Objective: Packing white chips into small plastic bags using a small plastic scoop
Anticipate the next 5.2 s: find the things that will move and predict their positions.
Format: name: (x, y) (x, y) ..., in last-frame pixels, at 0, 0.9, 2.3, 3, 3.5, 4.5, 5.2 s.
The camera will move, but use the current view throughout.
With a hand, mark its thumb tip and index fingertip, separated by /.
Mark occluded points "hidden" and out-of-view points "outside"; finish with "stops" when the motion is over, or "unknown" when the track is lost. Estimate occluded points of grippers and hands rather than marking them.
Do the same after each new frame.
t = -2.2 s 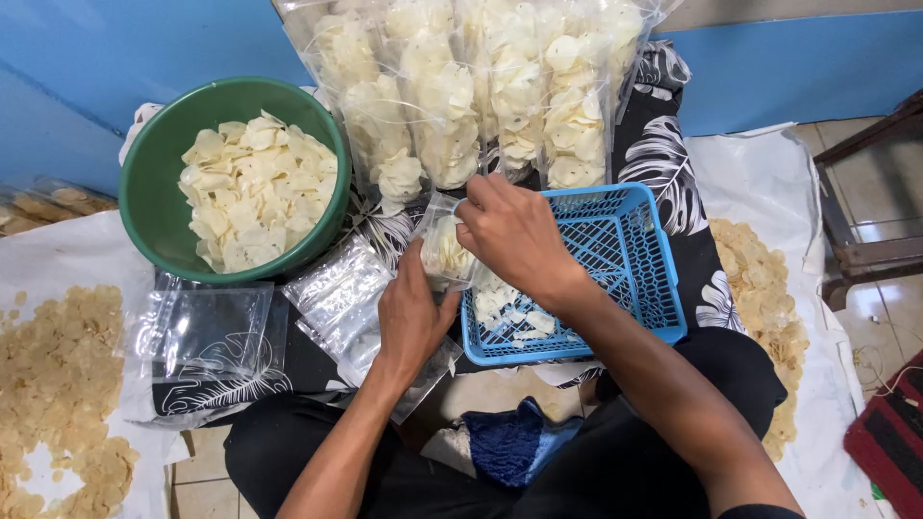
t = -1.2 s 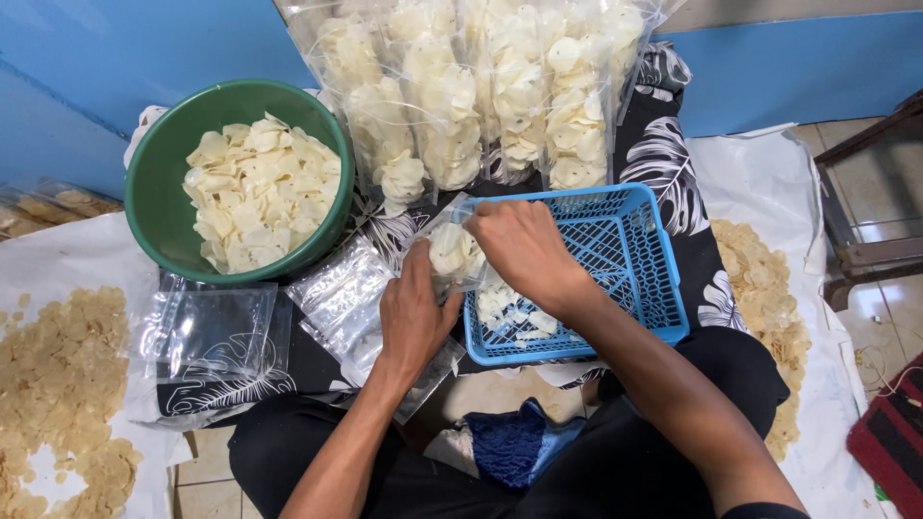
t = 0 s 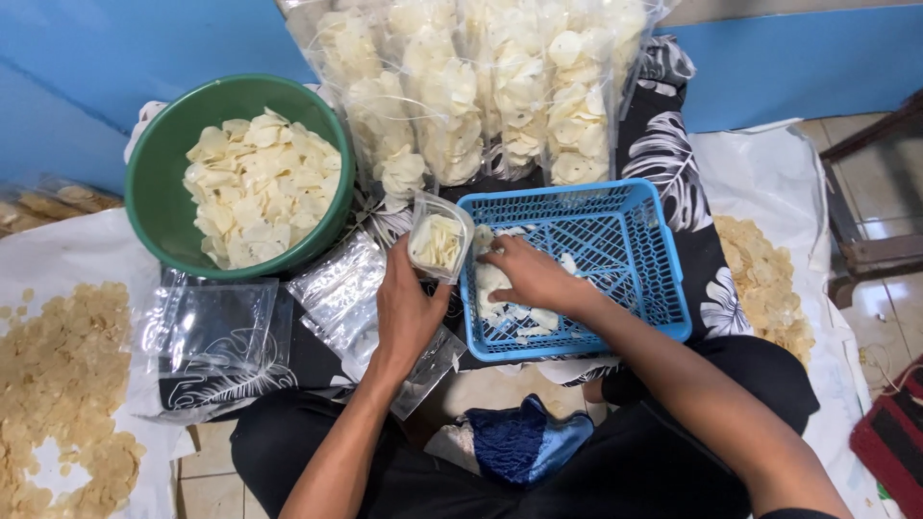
clear plastic bag filled with chips: (438, 241) (446, 245) (447, 246) (452, 249) (460, 249) (458, 250) (448, 248)
right hand: (491, 297)/(486, 261) (566, 273)/(572, 272) (473, 223)/(458, 209) (467, 224)/(452, 216) (584, 291)/(576, 266) (545, 234)/(530, 218) (459, 229)/(463, 221)

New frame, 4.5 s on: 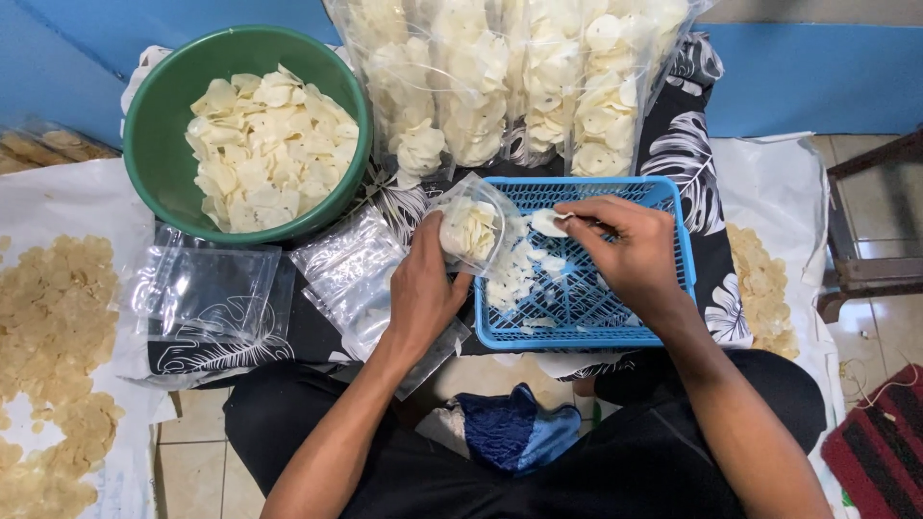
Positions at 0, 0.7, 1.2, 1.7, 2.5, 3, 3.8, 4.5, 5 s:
clear plastic bag filled with chips: (473, 229) (465, 226) (467, 226) (466, 227) (462, 223) (463, 223) (430, 217) (512, 114) (507, 113)
left hand: (467, 263)/(442, 212) (470, 263)/(443, 216) (469, 261)/(443, 216) (467, 266)/(444, 216) (468, 264)/(443, 217) (466, 263)/(444, 216) (455, 246)/(421, 197) (468, 239)/(417, 185) (469, 258)/(454, 249)
right hand: (569, 220)/(557, 203) (481, 207)/(487, 199) (490, 209)/(478, 201) (485, 215)/(483, 218) (465, 250)/(475, 239) (464, 241)/(470, 236) (459, 248)/(479, 139) (512, 147)/(544, 127) (514, 172)/(535, 147)

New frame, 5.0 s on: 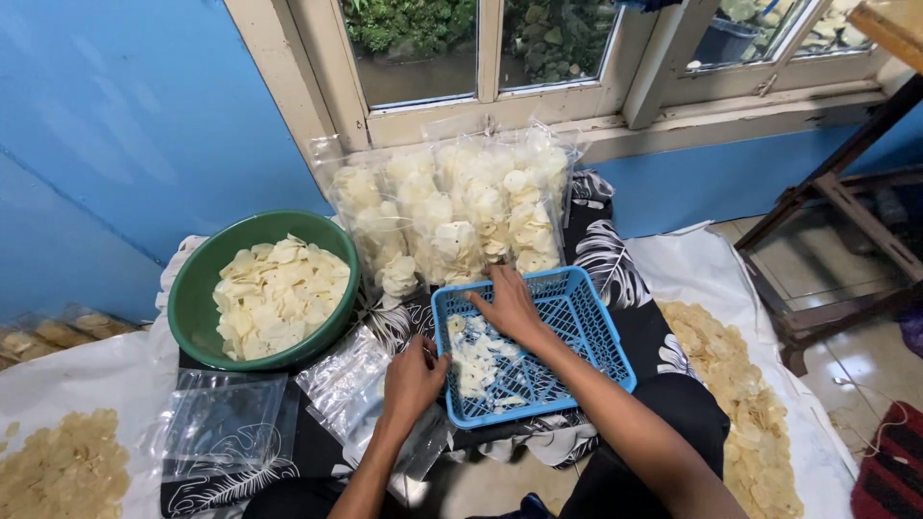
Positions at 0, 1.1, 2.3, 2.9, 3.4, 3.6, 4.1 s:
blue plastic basket: (529, 346) (512, 359) (506, 344) stops
handful of white chips: hidden hidden (291, 297) (297, 308) (296, 288) (284, 277) (277, 232)
left hand: (445, 361)/(432, 357) (330, 393)/(300, 381) (257, 280)/(230, 299) (264, 276)/(224, 297) (276, 270)/(265, 297) (262, 259)/(260, 279) (249, 222)/(250, 234)
right hand: (470, 291)/(483, 273) (479, 424)/(479, 410) (299, 266)/(327, 260) (284, 281)/(330, 259) (290, 277)/(326, 272) (274, 269)/(310, 265) (271, 232)/(286, 228)

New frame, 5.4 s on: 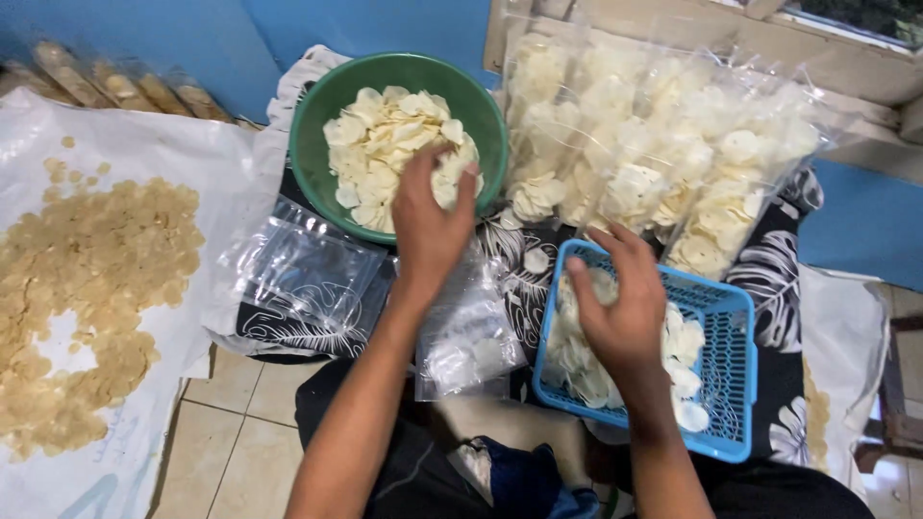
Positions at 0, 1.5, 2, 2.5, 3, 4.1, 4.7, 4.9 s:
handful of white chips: (397, 144) (437, 83) (636, 264) (631, 329) (631, 329) (631, 329) hidden hidden
handful of white chips: hidden hidden hidden (403, 188) (403, 188) (403, 80) (661, 344) (625, 345)
left hand: (469, 173)/(453, 147) (451, 102)/(421, 103) (652, 293)/(622, 257) (610, 347)/(617, 328) (399, 149)/(346, 144) (406, 83)/(404, 77) (679, 338)/(667, 303) (535, 291)/(522, 262)
right hand: (568, 260)/(588, 230) (458, 91)/(473, 104) (661, 283)/(665, 271) (684, 359)/(686, 339) (424, 168)/(442, 147) (419, 83)/(416, 81) (711, 330)/(700, 306) (692, 334)/(688, 313)

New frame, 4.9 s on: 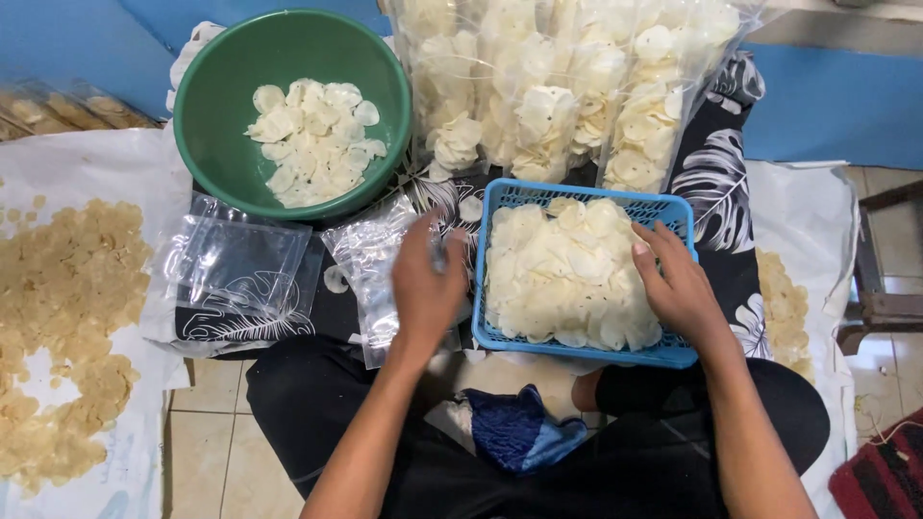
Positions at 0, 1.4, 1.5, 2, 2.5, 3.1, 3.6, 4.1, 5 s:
small clear plastic bag: (378, 274) (546, 140) (531, 133) (492, 196) (514, 170) (497, 148) (467, 165) (551, 186) (535, 269)
left hand: (457, 235)/(441, 207) (535, 234)/(543, 187) (548, 239)/(540, 198) (479, 176)/(478, 183) (494, 209)/(483, 216) (493, 211)/(489, 232) (509, 219)/(504, 242) (559, 265)/(547, 289) (558, 311)/(578, 245)
right hand: (636, 247)/(634, 226) (595, 165)/(585, 157) (585, 171)/(576, 160) (499, 204)/(488, 194) (533, 204)/(542, 192) (523, 207)/(533, 180) (528, 216)/(499, 193) (545, 163)/(523, 118) (525, 223)/(496, 192)

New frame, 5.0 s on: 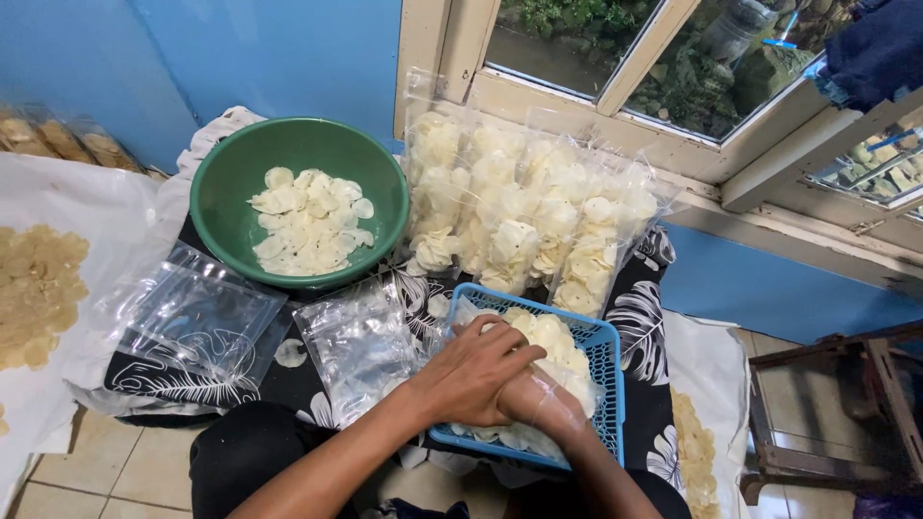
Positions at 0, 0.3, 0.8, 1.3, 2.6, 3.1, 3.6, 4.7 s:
small clear plastic bag: (508, 368) (495, 328) (477, 333) (464, 317) (478, 319) stops
left hand: (518, 411)/(541, 354) (485, 378)/(491, 275) (482, 357)/(470, 291) (463, 349)/(452, 278) (466, 340)/(466, 273) (465, 343)/(471, 275) stops
right hand: (504, 328)/(480, 301) (529, 339)/(504, 323) (478, 348)/(470, 330) (545, 312)/(539, 299) (539, 313)/(531, 309) (523, 324)/(531, 313) (528, 325)/(522, 292) (547, 349)/(541, 323)

